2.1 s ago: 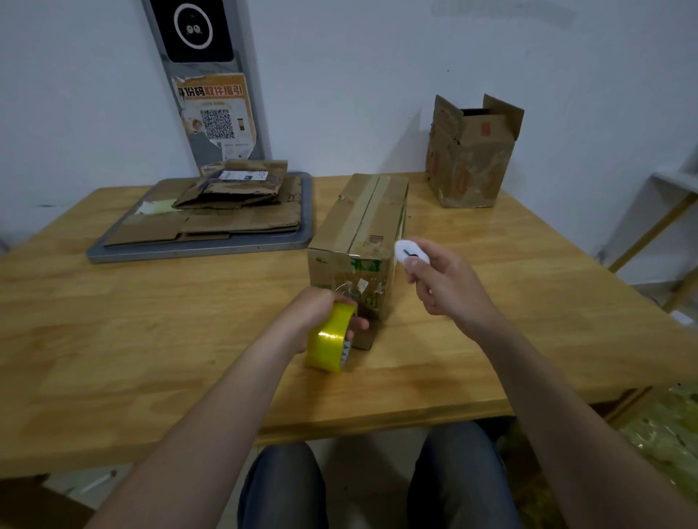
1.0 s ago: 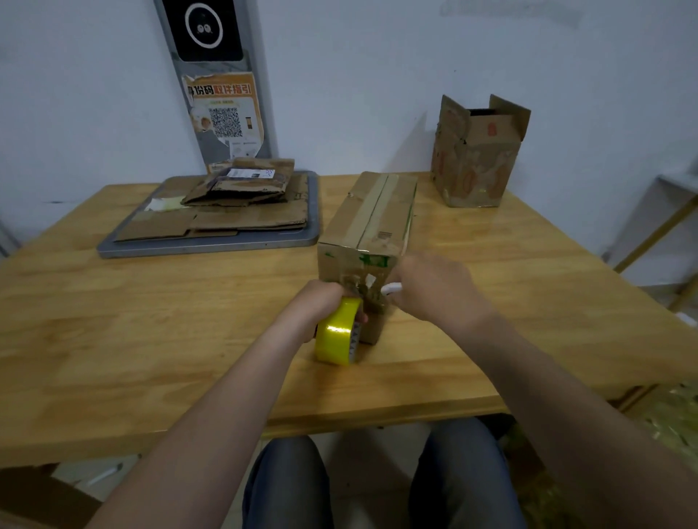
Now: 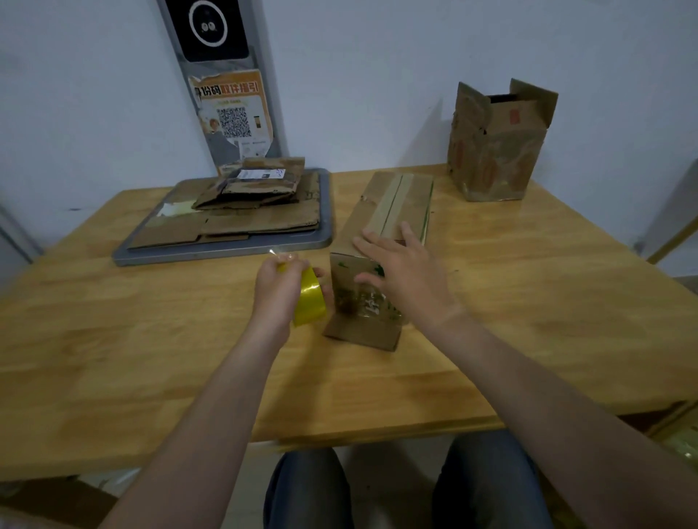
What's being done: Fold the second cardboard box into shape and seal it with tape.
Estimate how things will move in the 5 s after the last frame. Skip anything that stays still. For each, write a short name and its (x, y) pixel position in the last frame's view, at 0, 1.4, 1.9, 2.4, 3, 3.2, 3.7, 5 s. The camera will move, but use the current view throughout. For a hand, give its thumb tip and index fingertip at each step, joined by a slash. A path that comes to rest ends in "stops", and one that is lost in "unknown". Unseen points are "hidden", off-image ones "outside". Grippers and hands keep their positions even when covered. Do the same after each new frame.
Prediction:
long cardboard box with green print: (380, 251) (367, 258) stops
yellow tape roll: (304, 294) (357, 295) (382, 317) (410, 288) (455, 265) (449, 259) (436, 258) (415, 286)
left hand: (307, 261)/(301, 258) (349, 244)/(360, 232) (336, 259)/(308, 217) (335, 232)/(339, 234) (300, 226)/(298, 230) (297, 243)/(297, 249) (305, 249)/(306, 252) (295, 276)/(299, 278)
right hand: (358, 278)/(358, 237) (351, 289)/(341, 293) (368, 307)/(374, 317) (393, 281)/(403, 292) (434, 256)/(473, 278) (427, 243)/(481, 260) (413, 244)/(457, 260) (405, 253)/(443, 283)

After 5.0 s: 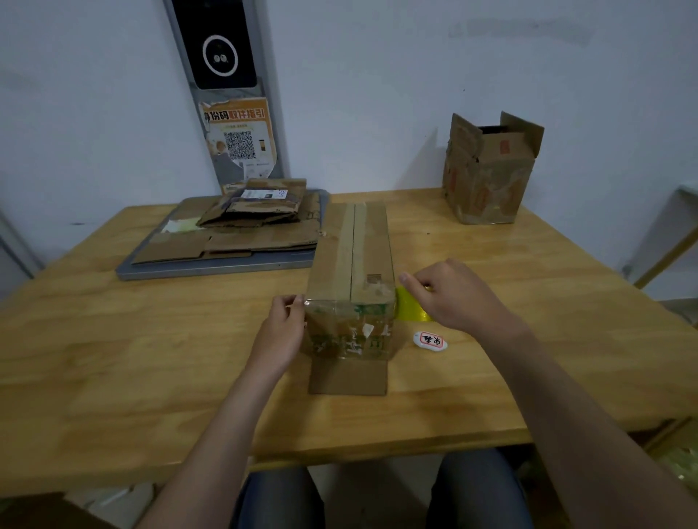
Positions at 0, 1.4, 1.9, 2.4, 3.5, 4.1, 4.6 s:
long cardboard box with green print: (352, 292) (353, 280) (348, 284) (355, 282) (344, 279) (343, 271) (348, 270)
yellow tape roll: (412, 304) (407, 306) (404, 305) (406, 303) (387, 299) (381, 301) (406, 295)
left hand: (297, 292)/(300, 295) (370, 297)/(348, 258) (328, 281)/(307, 265) (392, 283)/(364, 246) (321, 283)/(307, 251) (358, 280)/(353, 255) (362, 281)/(355, 258)
right hand: (403, 272)/(439, 302) (386, 269)/(369, 256) (387, 271)/(368, 258) (384, 271)/(370, 258) (385, 270)/(371, 255) (377, 298)/(361, 261) (388, 289)/(401, 280)

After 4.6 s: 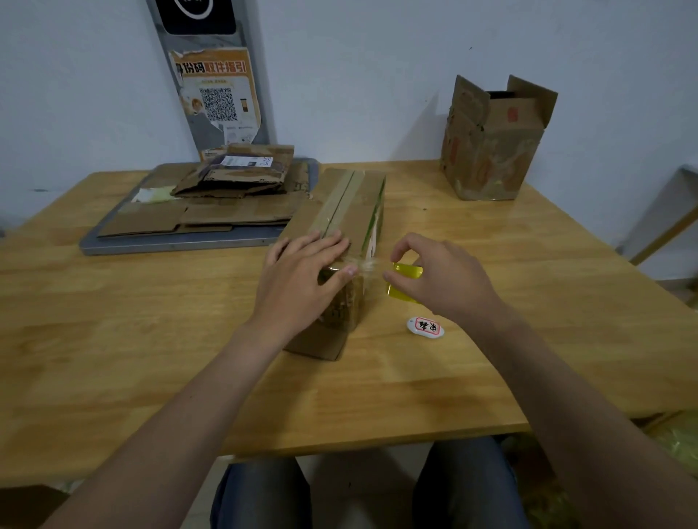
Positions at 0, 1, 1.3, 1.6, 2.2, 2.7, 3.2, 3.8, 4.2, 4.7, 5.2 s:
long cardboard box with green print: (338, 251) (317, 257) (321, 254) (315, 241) (333, 131) (326, 178) (316, 183) (314, 184) (313, 180) (316, 187) (316, 187)
yellow tape roll: (405, 281) (372, 316) (372, 316) (372, 316) (372, 316) (372, 316) (303, 175) (269, 199) (270, 200) (282, 205) (282, 208)
small white oval cutter: (425, 326) (425, 326) (425, 326) (425, 326) (425, 326) (425, 326) (425, 326) (425, 326) (425, 326) (416, 325) (405, 263)
left hand: (354, 262)/(346, 236) (272, 311)/(233, 300) (259, 307)/(234, 304) (261, 297)/(232, 282) (230, 6)/outside (286, 65)/(256, 6) (344, 129)/(320, 123) (318, 151)/(305, 160) (307, 142)/(309, 167) (308, 145)/(315, 169) (306, 150)/(314, 175)
right hand: (383, 271)/(397, 261) (345, 273)/(317, 244) (352, 275)/(325, 245) (356, 266)/(333, 225) (379, 149)/(392, 94) (345, 124)/(363, 108) (326, 76)/(351, 99) (316, 106)/(349, 100) (319, 113)/(346, 86) (422, 329)/(416, 325) (394, 266)/(394, 269)

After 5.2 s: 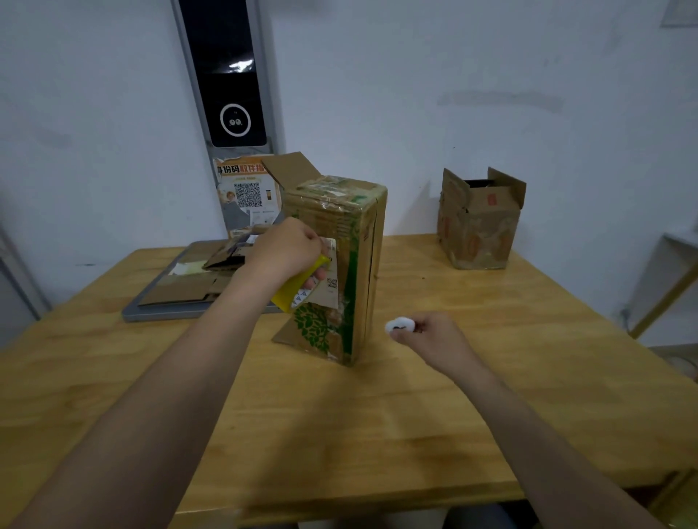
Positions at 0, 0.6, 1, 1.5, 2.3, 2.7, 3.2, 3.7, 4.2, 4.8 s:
long cardboard box with green print: (336, 265) (336, 265) (336, 265) (336, 265) (336, 265) (315, 270) (318, 268) (326, 267) (324, 269) (301, 299)
yellow tape roll: (300, 282) (296, 284) (292, 283) (285, 282) (292, 295) (295, 293) (278, 301) (272, 272) (290, 340) (236, 292)
small white oval cutter: (400, 326) (363, 229) (328, 225) (325, 237) (385, 372) stops
left hand: (319, 238)/(325, 257) (317, 233)/(322, 255) (315, 232)/(303, 262) (307, 232)/(305, 257) (302, 244)/(315, 262) (307, 240)/(312, 267) (307, 262)/(295, 282) (299, 256)/(263, 245) (321, 328)/(294, 305) (277, 273)/(245, 257)
right hand: (392, 329)/(392, 332) (360, 225)/(355, 231) (322, 226)/(336, 230) (326, 238)/(342, 244) (388, 339)/(377, 313) (319, 198)/(316, 188) (308, 239)/(330, 198) (370, 202)/(372, 183) (358, 300)/(358, 283) (321, 289)/(338, 279)

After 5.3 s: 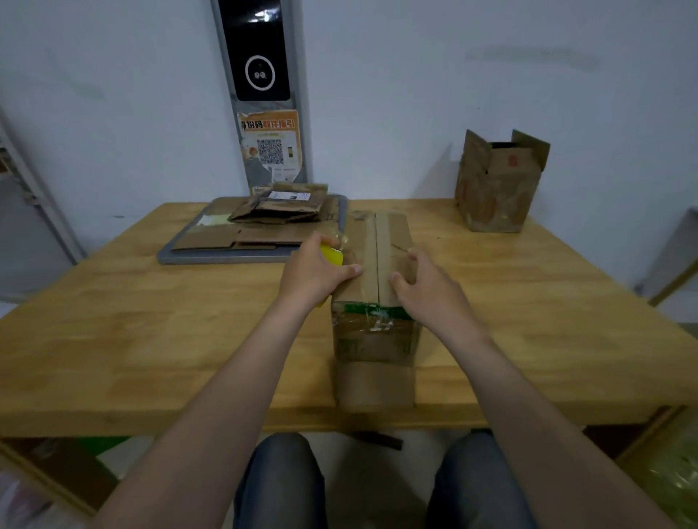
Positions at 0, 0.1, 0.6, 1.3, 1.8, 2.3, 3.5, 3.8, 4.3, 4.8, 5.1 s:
long cardboard box with green print: (374, 297) (378, 293) (378, 270) (364, 276) (376, 278) stops
yellow tape roll: (329, 260) (336, 258) (330, 249) (320, 254) (331, 257) (340, 248) (434, 293) (456, 291) (452, 276) (427, 277) (421, 276)
left hand: (364, 263)/(337, 245) (369, 262)/(344, 245) (362, 241)/(338, 229) (352, 246)/(328, 235) (360, 247)/(336, 241) (344, 208)/(354, 198) (356, 235)/(358, 229) (331, 239)/(331, 238) (325, 254)/(323, 252) (324, 261)/(325, 259) (327, 260)/(330, 257)
right hand: (391, 269)/(406, 253) (394, 268)/(406, 252) (390, 243)/(395, 231) (373, 255)/(376, 244) (383, 252)/(387, 244) (334, 242)/(334, 247) (402, 277)/(420, 292) (433, 273)/(470, 299) (428, 258)/(466, 274) (409, 263)/(439, 275) (408, 258)/(409, 238)

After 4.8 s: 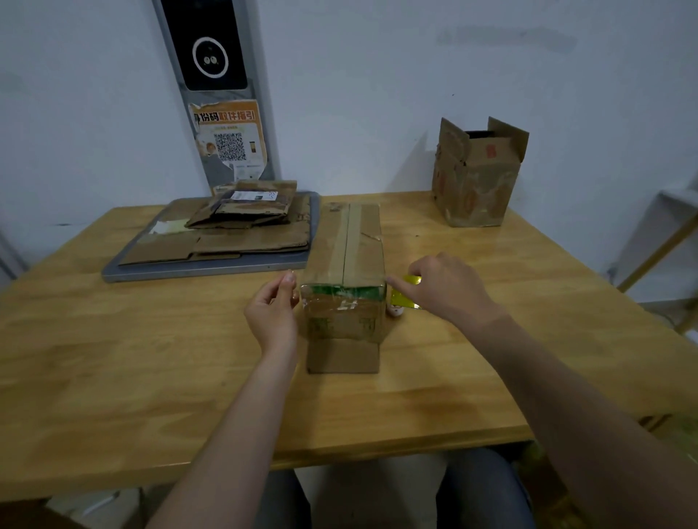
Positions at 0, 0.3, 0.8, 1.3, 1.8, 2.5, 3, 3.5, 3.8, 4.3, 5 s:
long cardboard box with green print: (345, 284) (345, 284) (347, 277) (347, 278) (345, 279) (343, 275) (342, 271) (346, 276) (344, 277) (345, 274) (316, 277)
yellow tape roll: (406, 291) (400, 289) (398, 291) (395, 292) (391, 289) (390, 289) (393, 289) (391, 287) (388, 288) (384, 291) (336, 314)
left hand: (290, 277)/(291, 274) (293, 274)/(297, 271) (346, 249)/(296, 239) (324, 257)/(281, 254) (292, 285)/(306, 292) (376, 276)/(370, 247) (377, 265)/(361, 252) (372, 288)/(367, 250) (346, 284)/(343, 249) (340, 277)/(290, 254) (307, 290)/(311, 273)
right hand: (385, 275)/(419, 289) (384, 270)/(384, 246) (385, 267)/(371, 257) (383, 268)/(375, 254) (383, 265)/(373, 253) (382, 257)/(377, 262) (385, 258)/(371, 242) (375, 261)/(368, 267) (374, 258)/(368, 267) (371, 259)/(372, 276) (320, 289)/(309, 261)

